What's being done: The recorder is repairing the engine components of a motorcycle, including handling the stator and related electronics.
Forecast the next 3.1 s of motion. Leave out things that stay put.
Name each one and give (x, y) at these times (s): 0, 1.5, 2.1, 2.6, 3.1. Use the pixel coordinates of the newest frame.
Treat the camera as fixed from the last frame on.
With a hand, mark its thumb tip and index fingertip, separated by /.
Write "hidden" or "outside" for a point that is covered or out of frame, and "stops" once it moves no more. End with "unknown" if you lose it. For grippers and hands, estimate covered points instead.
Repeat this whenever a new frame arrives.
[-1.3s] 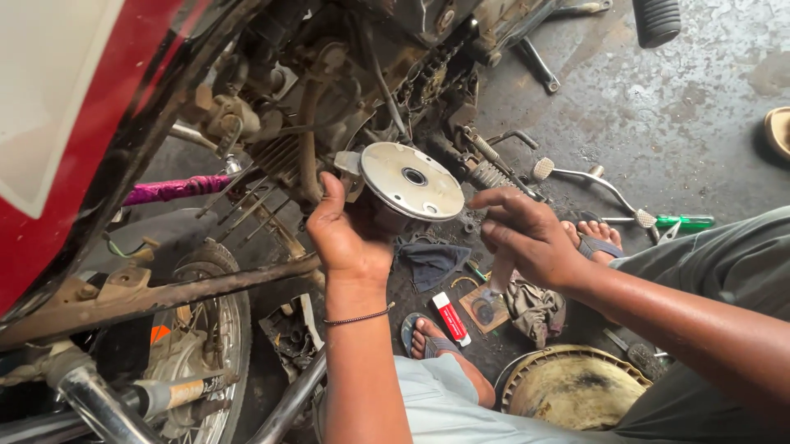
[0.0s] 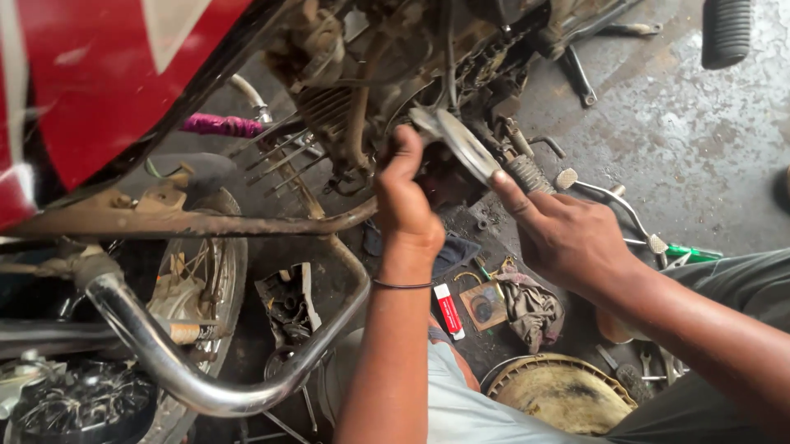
round metal stator plate with coils: (454, 154) (467, 167) (461, 172) (460, 168) (454, 169)
thin flat scraper strip: hidden (525, 164) (519, 188) (508, 227) hidden
left hand: (404, 132)/(423, 124) (481, 188)/(459, 157) (477, 184)/(455, 156) (464, 171)/(451, 151) (448, 158)/(437, 143)
right hand: (526, 226)/(496, 173) (532, 161)/(530, 132) (525, 177)/(531, 155) (506, 228)/(477, 158) (509, 253)/(491, 193)

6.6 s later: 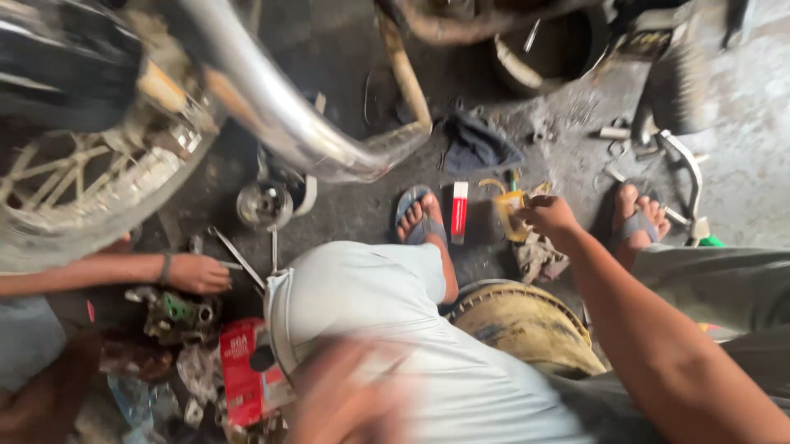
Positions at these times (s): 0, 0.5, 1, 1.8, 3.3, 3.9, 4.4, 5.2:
yellow plastic packet of seals: (512, 215) (618, 213) (647, 195) (675, 219) (685, 201) (670, 199) (658, 198) (529, 250)
large black rubber O-ring: hidden hidden hidden hidden (770, 218) outside outside outside
left hand: (440, 404)/(413, 346) (592, 209)/(585, 201) (613, 208)/(606, 192) (639, 219)/(650, 211) (630, 208)/(657, 197) (638, 219)/(648, 205) (639, 196)/(646, 179) (527, 243)/(516, 242)
right hand: (521, 215)/(526, 214) (664, 207)/(660, 188) (724, 225)/(731, 187) (729, 224)/(701, 196) outside outside outside outside

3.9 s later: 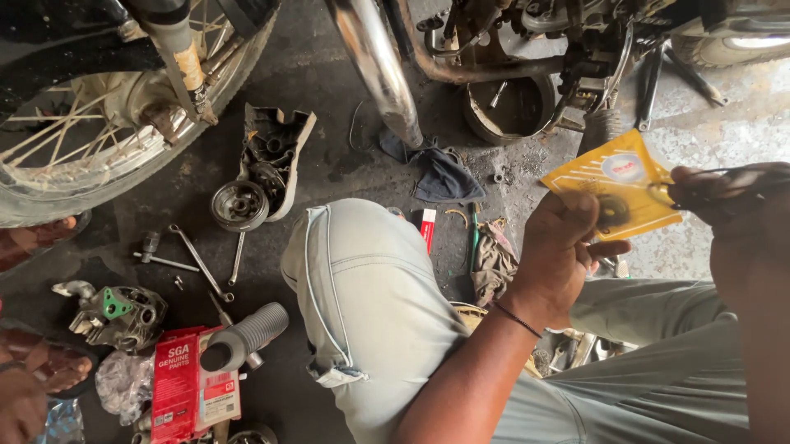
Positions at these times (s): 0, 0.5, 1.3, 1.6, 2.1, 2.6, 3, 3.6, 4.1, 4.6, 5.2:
round metal stator plate with coils: (597, 72) (597, 72) (597, 72) (597, 72) (597, 72) (632, 76) (636, 80) (651, 84) (647, 87) (651, 93) (667, 87)
yellow plastic packet of seals: (614, 189) (602, 191) (482, 266) (497, 251) (502, 266) stops
large black rubber O-ring: (704, 187) (748, 154) (719, 198) (684, 190) (722, 161) outside outside (686, 57) (666, 67) (656, 85) (637, 111)
left hand: (590, 202)/(597, 195) (591, 185)/(596, 175) (486, 254)/(477, 254) (501, 217)/(484, 210) (707, 179)/(696, 166) (650, 117)/(617, 42) (637, 92)/(622, 43) (660, 74)/(632, 72) (655, 93)/(648, 59) (653, 103)/(640, 70) (664, 92)/(639, 73)
right hand: (768, 201)/(732, 202) outside/(775, 182) (724, 204)/(719, 202) (723, 196)/(719, 185) (741, 169)/(732, 148) (771, 136)/(774, 132) (769, 114)/(770, 112) (681, 69)/(678, 68) (661, 64)/(664, 62) (675, 55)/(678, 54) (663, 77)/(659, 74)

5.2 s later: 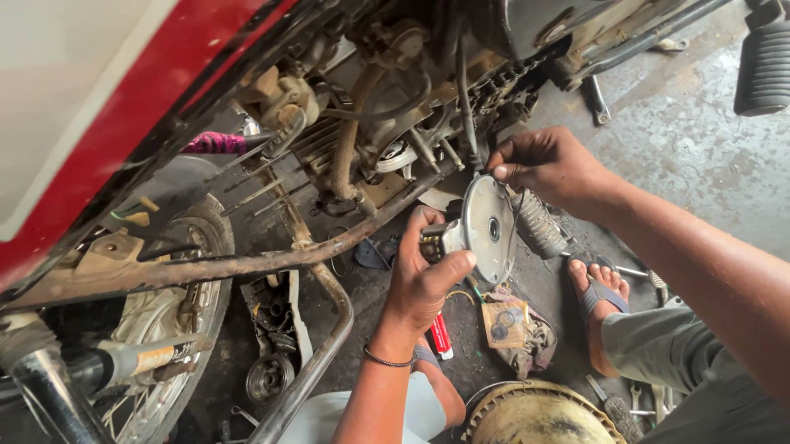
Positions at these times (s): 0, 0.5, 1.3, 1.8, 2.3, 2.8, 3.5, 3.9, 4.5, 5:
round metal stator plate with coils: (479, 231) (482, 226) (479, 220) (480, 218) (480, 215) (480, 211) (472, 221) (476, 216) (483, 227) (488, 225)
left hand: (469, 256)/(447, 232) (476, 260)/(453, 227) (469, 257)/(452, 222) (473, 267)/(456, 221) (466, 268)/(453, 209) (456, 239)/(449, 217) (461, 226)/(449, 214) (468, 226)/(448, 218) (458, 216)/(453, 216) (465, 214)/(459, 214)
right hand: (496, 175)/(492, 172) (514, 194)/(503, 189) (529, 234)/(505, 198) (529, 255)/(504, 198) (526, 269)/(510, 194) (510, 272)/(505, 190) (503, 270)/(479, 185) (508, 300)/(474, 217) (508, 306)/(483, 304) (506, 282)/(487, 234)

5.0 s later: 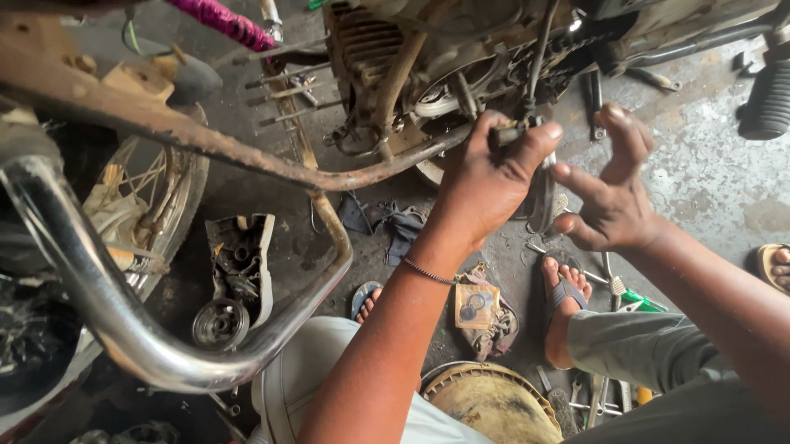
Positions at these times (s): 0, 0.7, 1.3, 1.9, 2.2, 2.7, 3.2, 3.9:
round metal stator plate with coils: (538, 173) (536, 158) (540, 159) (562, 155) (565, 155) (563, 156) (570, 151) (556, 159)
left hand: (556, 130)/(529, 144) (545, 126)/(529, 125) (551, 134)/(530, 135) (556, 136)/(539, 140) (558, 140)/(542, 137) (549, 139)/(535, 129) (577, 143)/(546, 140) (570, 154)/(533, 150)
right hand: (558, 223)/(555, 168) (593, 207)/(555, 144) (578, 182)/(548, 127) (662, 110)/(583, 98) (634, 107)/(567, 115) (630, 135)/(558, 157) (644, 175)/(547, 214) (704, 172)/(612, 182)

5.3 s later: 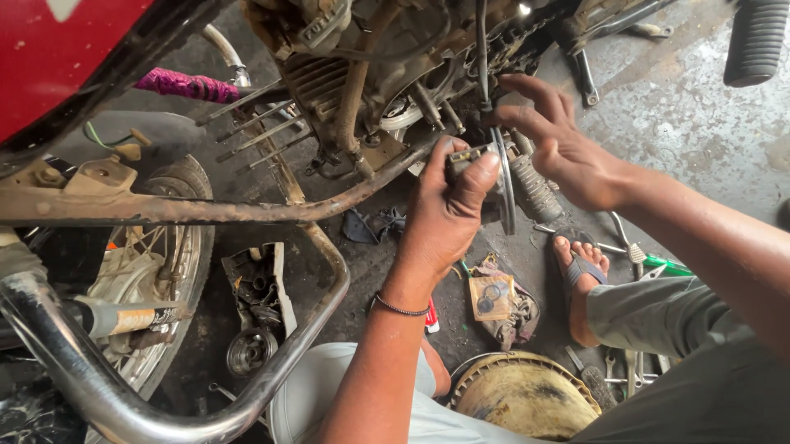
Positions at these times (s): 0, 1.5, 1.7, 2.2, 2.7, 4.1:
round metal stator plate with coils: (494, 176) (506, 175) (512, 170) (529, 163) (526, 166) (489, 186)
left hand: (493, 158)/(478, 162) (467, 143)/(481, 152) (460, 138)/(479, 137) (482, 139)/(496, 144) (490, 152)/(490, 147) (472, 144)/(474, 148)
right hand: (543, 157)/(494, 121) (539, 228)/(518, 242) (561, 214)/(545, 217) (618, 184)/(531, 211) (588, 132)/(518, 173) (517, 241)/(495, 240)

